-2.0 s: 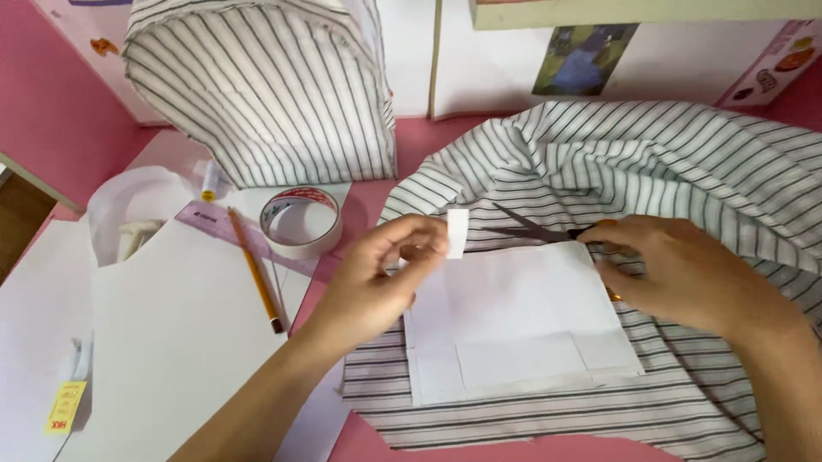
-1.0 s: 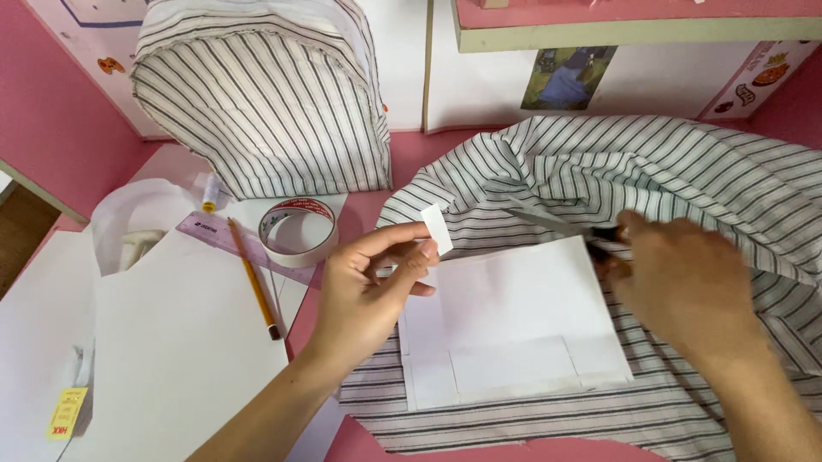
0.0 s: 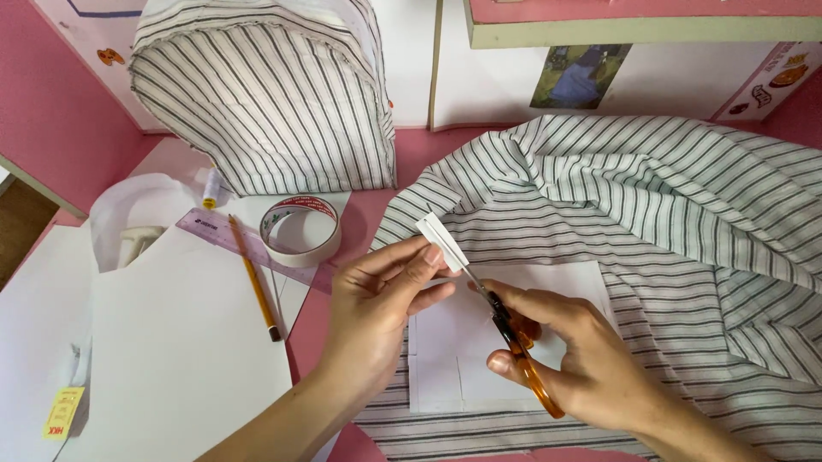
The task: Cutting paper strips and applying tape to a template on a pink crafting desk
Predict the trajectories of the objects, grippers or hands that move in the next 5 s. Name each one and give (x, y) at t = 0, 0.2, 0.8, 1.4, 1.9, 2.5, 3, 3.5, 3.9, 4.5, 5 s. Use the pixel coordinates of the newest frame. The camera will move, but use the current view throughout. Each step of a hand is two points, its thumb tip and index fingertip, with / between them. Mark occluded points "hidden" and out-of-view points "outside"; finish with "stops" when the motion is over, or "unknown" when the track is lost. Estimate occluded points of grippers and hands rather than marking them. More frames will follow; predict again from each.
orange-handled scissors: (489, 298) (487, 296) (483, 297) (479, 294) (478, 295) (485, 296) (500, 263) (488, 293) (486, 299) (492, 291) (560, 244)
white tape strip: (441, 243) (440, 242) (434, 244) (431, 246) (430, 244) (437, 242) (369, 178) (421, 194) (431, 205) (442, 232) (412, 216)
thin white tape sliver: hidden hidden hidden hidden hidden hidden (469, 215) (440, 266) (442, 276) (448, 269) (450, 282)
left hand: (435, 255)/(442, 239) (433, 254)/(441, 240) (429, 254)/(436, 250) (430, 256)/(436, 253) (428, 251)/(436, 250) (432, 260)/(439, 257) (408, 231)/(372, 189) (420, 263)/(413, 207) (416, 274)/(419, 213) (420, 270)/(426, 231) (421, 291)/(406, 233)
right hand: (485, 361)/(472, 286) (484, 360)/(473, 286) (481, 360)/(483, 281) (479, 356)/(486, 286) (479, 357)/(482, 289) (478, 366)/(489, 286) (510, 311)/(527, 242) (542, 318)/(508, 265) (540, 324)/(505, 271) (547, 313)/(514, 269) (586, 289)/(580, 221)

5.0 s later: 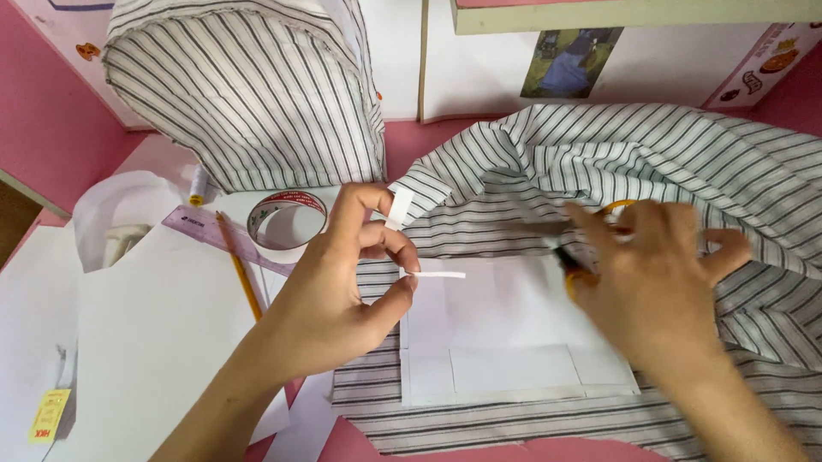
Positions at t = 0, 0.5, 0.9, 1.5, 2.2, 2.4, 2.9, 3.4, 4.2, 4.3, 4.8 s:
orange-handled scissors: (552, 235) (568, 243) stops
white paper template: (509, 329) (509, 329) (509, 329) (515, 319) (475, 319) (520, 253) (510, 266) (472, 322) stops
white tape strip: (399, 208) (488, 260) (461, 210) (429, 190) (298, 124) (275, 108) (334, 306) (243, 173) (515, 240) (515, 240) (517, 248)
thin white tape sliver: (439, 275) (474, 351) (468, 274) (450, 244) (389, 206) (387, 182) (415, 333) (359, 309) (467, 383) stops
left hand: (410, 285)/(393, 226) (422, 351)/(479, 271) (456, 315)/(455, 219) (445, 300)/(423, 202) (379, 220)/(307, 142) (375, 239)/(290, 128) (388, 416)/(392, 346) (322, 391)/(270, 179) (450, 366)/(501, 247) (450, 362)/(499, 247) (434, 355)/(500, 256)
right hand: (580, 279)/(573, 211) (613, 264)/(607, 195) (516, 416)/(509, 364) (525, 407)/(507, 418) (474, 371)/(475, 361) (550, 275)/(534, 269) (533, 310)/(504, 304) (499, 375)/(470, 383) (480, 376)/(477, 381) (480, 380)/(480, 384) (473, 384)/(478, 386)

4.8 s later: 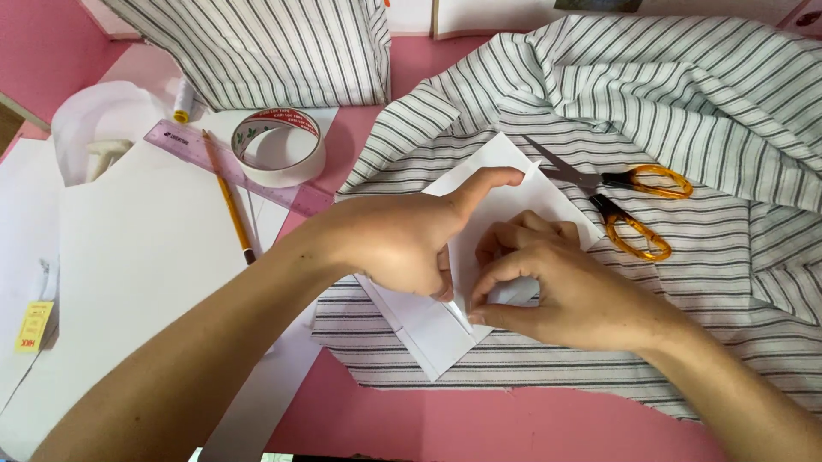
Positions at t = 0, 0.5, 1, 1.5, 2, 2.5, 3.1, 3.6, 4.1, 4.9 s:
white tape strip: (530, 172) (532, 180) (523, 184) (502, 183) (496, 184) (469, 170) (468, 168) (520, 173) (530, 181) (532, 177)
left hand: (427, 286)/(510, 183) (430, 293)/(506, 194) (428, 289)/(503, 189) (439, 304)/(492, 186) (437, 300)/(485, 191) (451, 299)/(466, 182) (441, 292)/(456, 187) (484, 205)/(519, 179) (457, 220)/(518, 166) (477, 181)/(480, 182)
right hand: (468, 320)/(473, 323) (462, 326)/(471, 324) (463, 333)/(479, 312) (465, 334)/(487, 308) (465, 334)/(490, 307) (464, 335)/(493, 306) (467, 332)/(491, 293) (528, 213)/(517, 200) (535, 208)/(532, 223) (546, 205)/(527, 210)

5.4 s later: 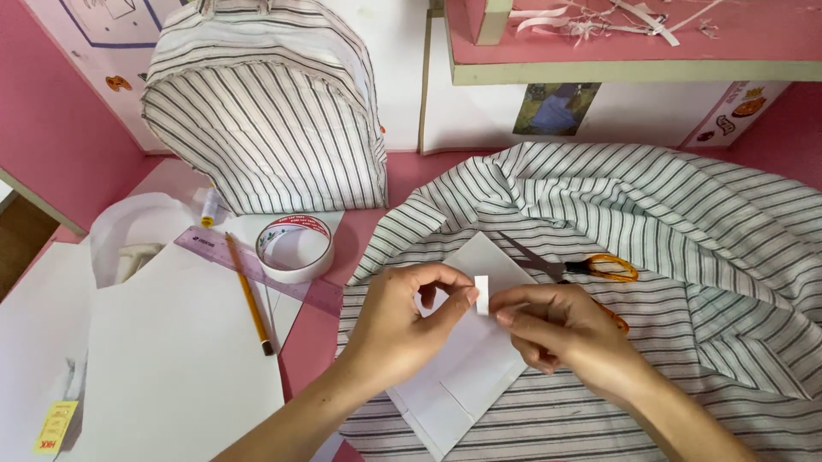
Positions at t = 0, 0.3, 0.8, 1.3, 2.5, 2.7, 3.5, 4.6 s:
orange-handled scissors: (551, 268) (551, 268) (551, 268) (551, 268) (521, 291) (474, 303) stops
white tape strip: (482, 294) (483, 292) (475, 290) (491, 296) (425, 237) (434, 242) stops
left hand: (475, 293)/(478, 298) (473, 296)/(475, 297) (478, 297)/(477, 295) (487, 309)/(484, 305) (417, 243)/(419, 234) (428, 248)/(430, 246) (434, 251)/(440, 251) (427, 248)/(438, 252)
right hand: (501, 320)/(483, 316) (503, 313)/(479, 309) (502, 315)/(476, 313) (526, 294)/(495, 303) (536, 298)/(496, 287) (490, 366)/(462, 312) (485, 361)/(462, 300) (476, 358)/(464, 299)

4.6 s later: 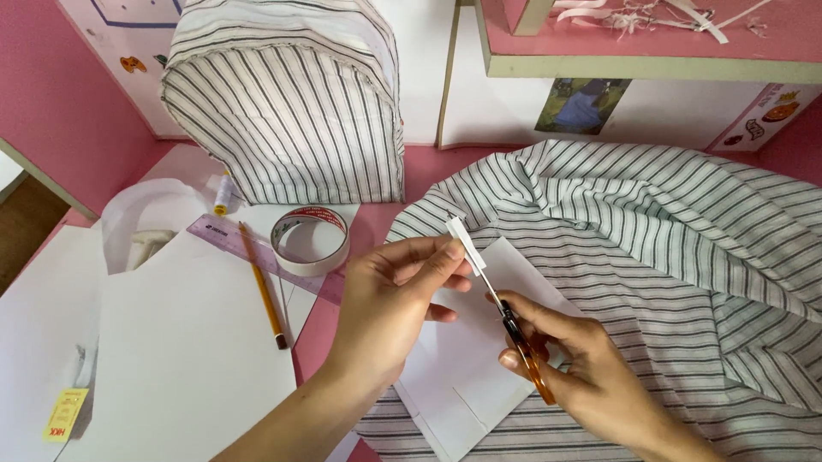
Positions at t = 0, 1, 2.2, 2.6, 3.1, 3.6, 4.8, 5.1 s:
orange-handled scissors: (498, 303) (497, 303) (504, 298) (512, 286) (523, 281) (522, 279) (593, 274) (593, 274)
white paper template: (477, 349) (477, 349) (477, 349) (477, 349) (477, 349) (477, 349) (479, 348) (446, 327)
white tape strip: (465, 245) (460, 249) (473, 212) (446, 229) (484, 237) (487, 238) (509, 268) (513, 244)
thin white tape sliver: hidden hidden (475, 268) (487, 260) (501, 261) (502, 262) (513, 329) (515, 343)
left hand: (457, 245)/(467, 249) (455, 240)/(459, 252) (448, 249)/(464, 213) (458, 265)/(434, 244) (478, 279)/(466, 269) (480, 286)/(474, 281) (499, 299)/(491, 282) (498, 349)/(508, 263)
right hand: (500, 360)/(488, 298) (500, 364)/(495, 295) (534, 346)/(526, 280) (556, 320)/(536, 269) (564, 312)/(546, 258) (558, 317)/(547, 254) (564, 300)/(552, 278) (544, 343)/(528, 344)

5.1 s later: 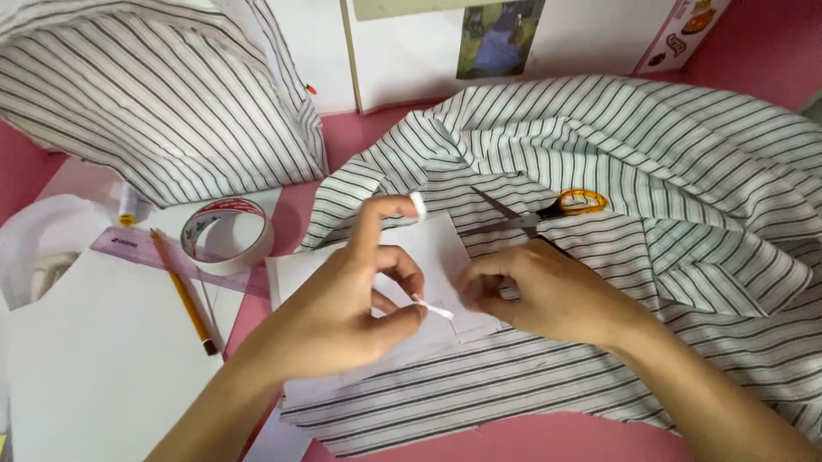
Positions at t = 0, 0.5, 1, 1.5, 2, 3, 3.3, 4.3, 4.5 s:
white tape strip: (419, 205) (499, 222) (488, 225) (485, 232) (486, 236) (487, 241) (486, 241) (462, 226) (461, 228)
thin white tape sliver: (434, 308) (457, 308) (453, 309) (454, 313) (453, 311) (453, 313) (452, 311) (448, 316) (448, 317)
left hand: (416, 317)/(419, 226) (465, 312)/(490, 239) (451, 317)/(479, 243) (454, 325)/(475, 249) (468, 329)/(473, 253) (461, 325)/(474, 255) (453, 322)/(472, 256) (448, 293)/(450, 241) (446, 293)/(450, 241)
right hand: (475, 301)/(460, 305) (477, 323)/(476, 334) (473, 331)/(470, 336) (475, 334)/(471, 333) (477, 337)/(459, 334) (476, 341)/(454, 333) (470, 342)/(449, 335) (473, 347)/(458, 342) (475, 347)/(458, 342)

